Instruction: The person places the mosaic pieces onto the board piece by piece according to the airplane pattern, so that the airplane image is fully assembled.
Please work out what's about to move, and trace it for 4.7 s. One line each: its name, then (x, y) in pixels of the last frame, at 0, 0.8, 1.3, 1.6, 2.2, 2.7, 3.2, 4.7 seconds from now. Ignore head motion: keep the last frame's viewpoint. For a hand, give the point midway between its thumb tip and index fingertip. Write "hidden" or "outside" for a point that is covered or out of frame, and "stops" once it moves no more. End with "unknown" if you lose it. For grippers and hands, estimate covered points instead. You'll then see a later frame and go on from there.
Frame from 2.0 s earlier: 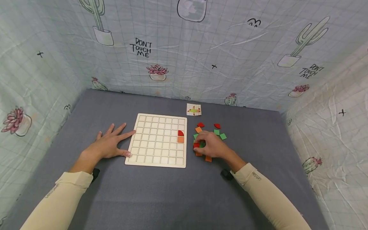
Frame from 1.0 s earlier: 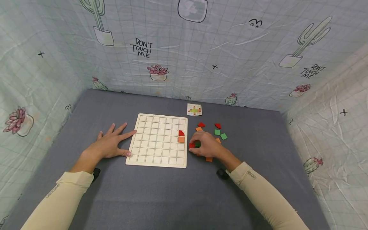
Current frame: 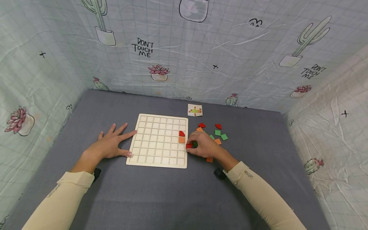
red quarter-circle mosaic tile: (189, 146) (187, 145) (185, 145) (184, 146) (183, 145) stops
right hand: (185, 149) (183, 148) (181, 147) (181, 148) (180, 148) stops

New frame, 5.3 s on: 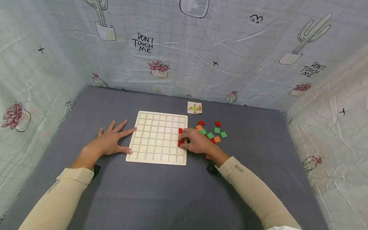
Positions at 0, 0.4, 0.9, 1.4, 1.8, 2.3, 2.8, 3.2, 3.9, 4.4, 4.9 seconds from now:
right hand: (178, 145) (182, 142) (189, 138) (195, 135) (201, 135) (206, 135) (212, 137) (217, 139) (217, 142) (217, 141) (214, 141)

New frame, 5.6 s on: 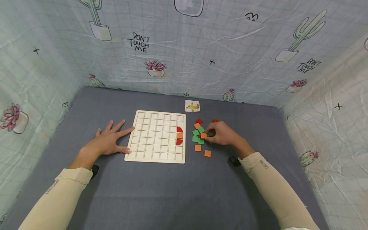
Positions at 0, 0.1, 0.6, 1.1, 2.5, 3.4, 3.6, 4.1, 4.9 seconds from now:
orange square mosaic tile: (204, 135) (203, 135) (198, 135) (193, 135) (184, 135) (181, 135) (180, 135) (177, 135) (174, 135)
right hand: (204, 138) (204, 138) (199, 138) (194, 138) (185, 137) (181, 137) (180, 137) (178, 136) (176, 137)

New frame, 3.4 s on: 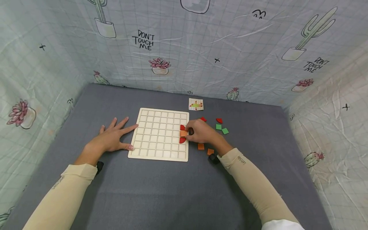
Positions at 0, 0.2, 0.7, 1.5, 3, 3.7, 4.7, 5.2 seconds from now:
orange square mosaic tile: (184, 134) (183, 133) (181, 133) (178, 133) stops
right hand: (184, 136) (183, 135) (182, 135) (179, 135) (176, 136) (176, 135) (174, 134) (178, 132)

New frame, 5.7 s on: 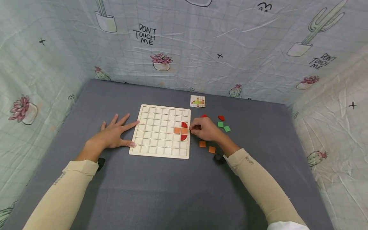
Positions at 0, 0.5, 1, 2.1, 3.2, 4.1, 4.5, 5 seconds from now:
orange square mosaic tile: (202, 144) (202, 144) (203, 144) (200, 144) (195, 142) (190, 141) (188, 141) (186, 140)
right hand: (189, 132) (198, 139) (202, 146) (200, 147) (196, 146) (191, 145) (188, 144) (187, 143)

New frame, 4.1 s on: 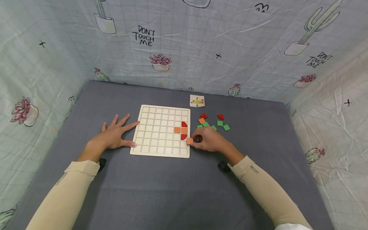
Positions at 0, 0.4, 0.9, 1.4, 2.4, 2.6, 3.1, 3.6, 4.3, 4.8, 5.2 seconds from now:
orange square mosaic tile: (190, 141) (188, 140) (186, 139) (183, 137) (180, 137) (180, 137) (179, 137) stops
right hand: (191, 144) (188, 143) (186, 142) (184, 140) (181, 140) (181, 140) (179, 140) stops

